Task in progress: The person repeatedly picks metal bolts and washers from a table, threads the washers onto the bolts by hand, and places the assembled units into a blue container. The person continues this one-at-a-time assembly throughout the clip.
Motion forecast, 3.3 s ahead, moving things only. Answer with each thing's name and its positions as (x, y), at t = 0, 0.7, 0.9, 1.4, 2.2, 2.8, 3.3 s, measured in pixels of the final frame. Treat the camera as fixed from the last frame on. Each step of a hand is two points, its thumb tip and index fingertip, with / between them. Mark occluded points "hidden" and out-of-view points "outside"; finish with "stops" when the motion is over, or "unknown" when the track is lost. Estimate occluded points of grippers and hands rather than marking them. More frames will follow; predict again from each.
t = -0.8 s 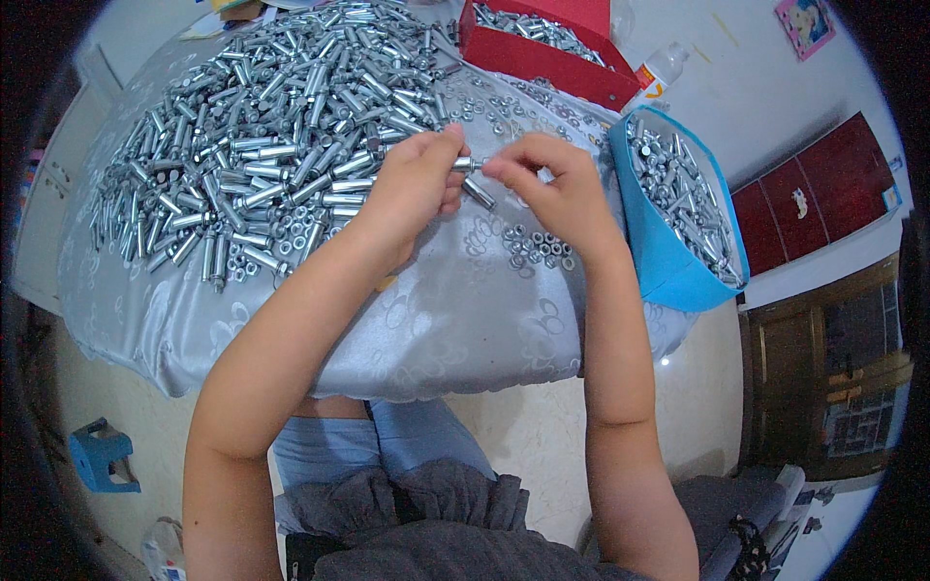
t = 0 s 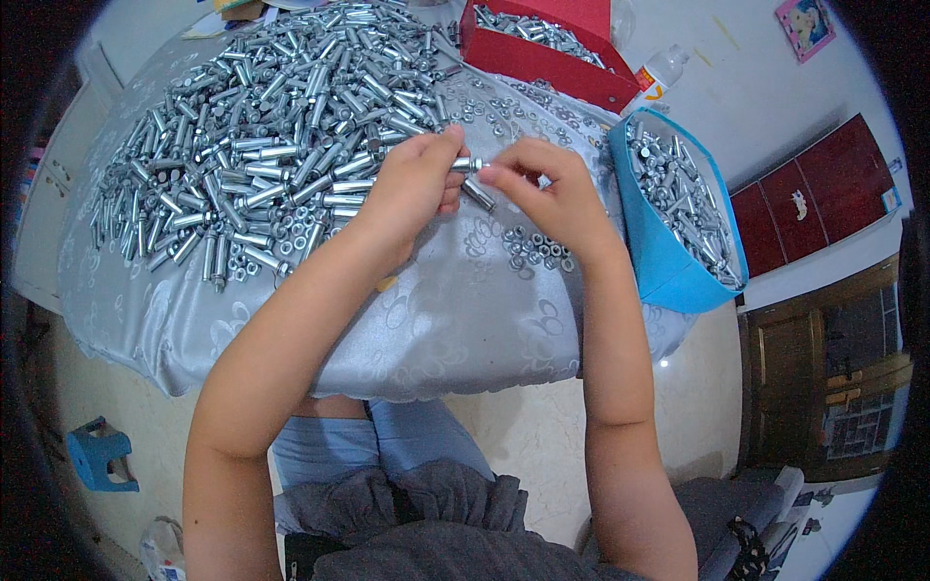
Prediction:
silver metal bolt with washer and nut: (465, 164) (479, 169) (490, 167) hidden hidden hidden hidden
left hand: (460, 126)/(468, 155) (477, 134)/(477, 160) (493, 141)/(491, 161) (529, 314)/(512, 328) (380, 92)/(440, 119) (433, 130)/(475, 164) (459, 155)/(512, 174)
right hand: (488, 195)/(487, 155) (489, 154)/(485, 187) (510, 136)/(500, 183) (538, 115)/(530, 144) (493, 118)/(490, 128) (449, 24)/(458, 18) (453, 38)/(461, 30)

